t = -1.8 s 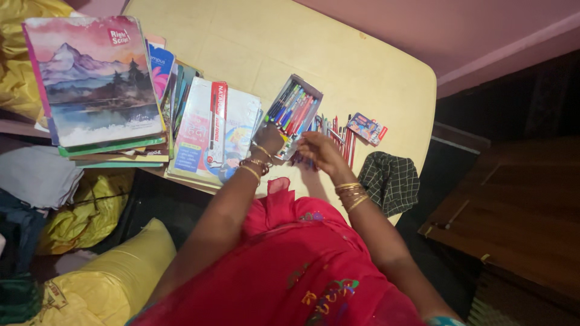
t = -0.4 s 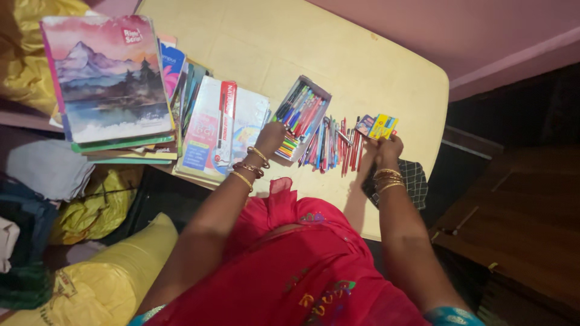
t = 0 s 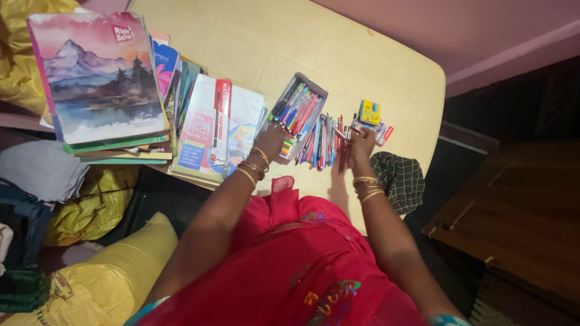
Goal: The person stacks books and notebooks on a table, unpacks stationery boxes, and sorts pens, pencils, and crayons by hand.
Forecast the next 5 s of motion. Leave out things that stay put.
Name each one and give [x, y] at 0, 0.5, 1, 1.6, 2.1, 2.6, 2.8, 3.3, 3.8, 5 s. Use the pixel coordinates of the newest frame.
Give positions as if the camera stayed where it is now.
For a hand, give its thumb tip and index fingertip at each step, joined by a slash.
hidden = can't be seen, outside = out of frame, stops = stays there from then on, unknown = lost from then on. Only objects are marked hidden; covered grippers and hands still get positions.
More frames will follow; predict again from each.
bunch of colourful crayons: [287, 147] [287, 147] [288, 149] [296, 148] [300, 151] [315, 146] [327, 156] [355, 175] [389, 171] [385, 161]
dark checked cloth: [399, 181] [399, 181] [399, 181] [399, 181] [399, 181] [399, 181] [399, 181] [399, 181] [399, 181] [425, 183]
left hand: [278, 141]/[281, 136] [280, 140]/[282, 136] [291, 152]/[282, 143] [302, 163]/[291, 153] [292, 164]/[295, 150] [322, 130]/[328, 139] [337, 137]/[341, 148] [363, 165]/[363, 169] [356, 158]/[353, 159] [347, 159]/[350, 162]
right hand: [353, 135]/[362, 129] [325, 138]/[324, 134] [300, 156]/[300, 146] [304, 154]/[304, 142] [312, 148]/[311, 137] [333, 137]/[319, 136] [346, 141]/[328, 141] [359, 157]/[354, 153] [380, 163]/[381, 164] [380, 158]/[396, 150]

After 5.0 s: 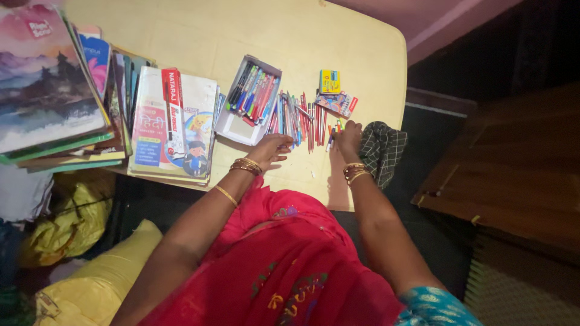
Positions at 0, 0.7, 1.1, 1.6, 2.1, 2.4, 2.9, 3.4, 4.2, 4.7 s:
left hand: [287, 139]/[291, 142] [275, 127]/[277, 128] [251, 114]/[250, 108] [249, 125]/[235, 108] [255, 122]/[236, 105] [258, 123]/[237, 105] [263, 123]/[243, 104] [257, 115]/[242, 101] [259, 96]/[239, 89] [252, 80]/[247, 88]
right hand: [332, 133]/[346, 123] [329, 124]/[339, 116] [282, 109]/[280, 101] [255, 100]/[261, 102] [254, 91]/[274, 96] [250, 86]/[275, 90] [257, 85]/[266, 93] [259, 85]/[262, 96] [267, 73]/[256, 93] [257, 80]/[258, 96]

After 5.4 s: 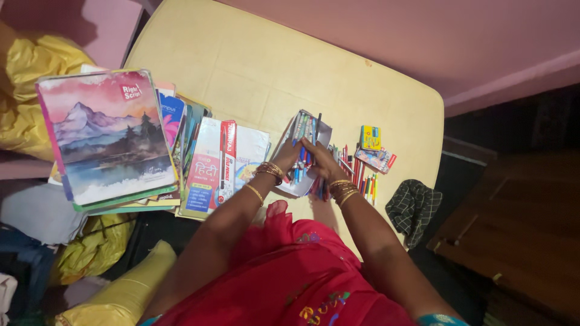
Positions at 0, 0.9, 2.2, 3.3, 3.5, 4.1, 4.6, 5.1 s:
large bunch of multicoloured pens: [305, 145] [321, 159] [378, 219] [338, 221] [336, 223] [342, 209] [335, 185] [335, 188]
left hand: [302, 139]/[298, 140] [319, 171]/[308, 147] [364, 225]/[367, 201] [332, 227]/[322, 203] [334, 232]/[328, 207] [342, 210]/[331, 178] [318, 191]/[312, 166] [316, 194]/[321, 179]
right hand: [303, 139]/[300, 142] [320, 154]/[312, 150] [368, 208]/[364, 201] [328, 222]/[332, 201] [329, 230]/[331, 206] [329, 203]/[334, 184] [326, 188]/[338, 168] [336, 189]/[338, 182]

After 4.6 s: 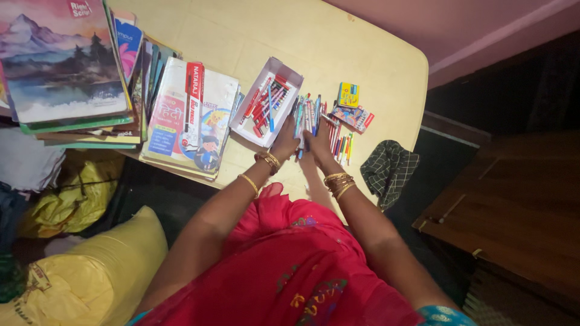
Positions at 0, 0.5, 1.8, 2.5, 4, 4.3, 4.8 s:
large bunch of multicoloured pens: [308, 120] [307, 121] [295, 112] stops
handful of red and blue pens: [264, 108] [264, 108] [261, 105] [256, 106] [324, 111] [321, 128] [311, 124]
left hand: [297, 140]/[291, 114] [293, 141]/[299, 126] [260, 150]/[266, 143] [261, 147]/[266, 140] [259, 136]/[264, 132] [272, 141]/[274, 135] [257, 149]/[255, 136]
right hand: [304, 134]/[316, 115] [313, 135]/[316, 129] [258, 99]/[266, 94] [256, 100]/[256, 98] [325, 102]/[324, 98] [320, 119]/[319, 113] [264, 112]/[264, 101]

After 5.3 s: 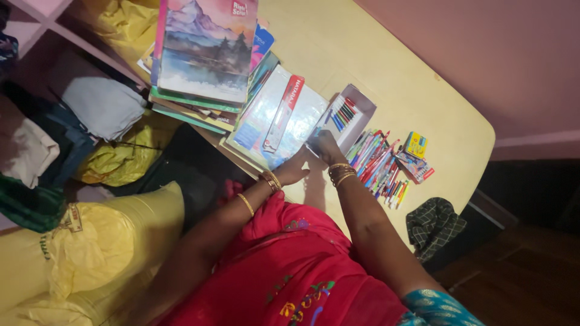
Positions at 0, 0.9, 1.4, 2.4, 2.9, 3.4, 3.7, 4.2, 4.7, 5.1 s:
small red pen caps: hidden [314, 148] [314, 148] [314, 148] [314, 148] [318, 159] [321, 165] [318, 170] [321, 156] [323, 142]
left hand: [309, 173]/[309, 150] [306, 161]/[308, 157] [319, 173]/[315, 159] [316, 149]/[316, 146] [357, 156]/[359, 152] [312, 147]/[312, 144] [309, 160]/[312, 155] [327, 168]/[315, 165] [318, 167]/[319, 168] [324, 133]/[326, 134]
right hand: [308, 138]/[310, 139] [348, 136]/[346, 129] [385, 169]/[385, 166] [381, 178]/[378, 175] [364, 167]/[371, 159] [372, 182]/[372, 178] [373, 183]/[370, 179] [370, 179]/[366, 176] [367, 170]/[363, 167] [325, 151]/[324, 147]

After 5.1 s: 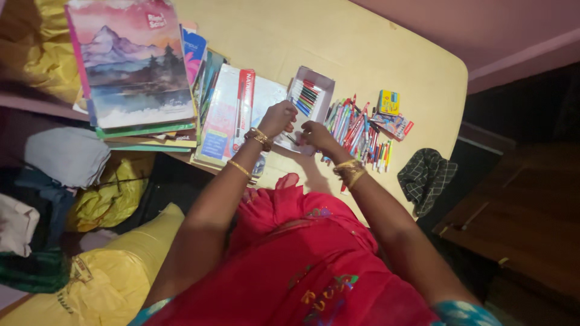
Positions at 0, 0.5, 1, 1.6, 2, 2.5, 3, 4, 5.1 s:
small red pen caps: [289, 126] [275, 156] [289, 148] [343, 155] [365, 179] [384, 173] [369, 176] hidden [382, 172]
flat white pen pack: [305, 98] [305, 98] [305, 96] [314, 108] [314, 108] [314, 108] [314, 108] [293, 92] [308, 98]
left hand: [291, 114]/[294, 115] [280, 145]/[280, 151] [292, 136]/[291, 137] [335, 145]/[339, 145] [338, 156]/[342, 155] [331, 164]/[333, 165] [316, 162]/[316, 164] [293, 159]/[289, 147] [293, 144]/[297, 145]
right hand: [299, 132]/[297, 128] [287, 138]/[291, 136] [307, 104]/[307, 103] [347, 138]/[340, 143] [361, 169]/[358, 169] [377, 166]/[379, 161] [373, 172]/[375, 167] [292, 101]/[301, 78] [302, 117]/[309, 114]

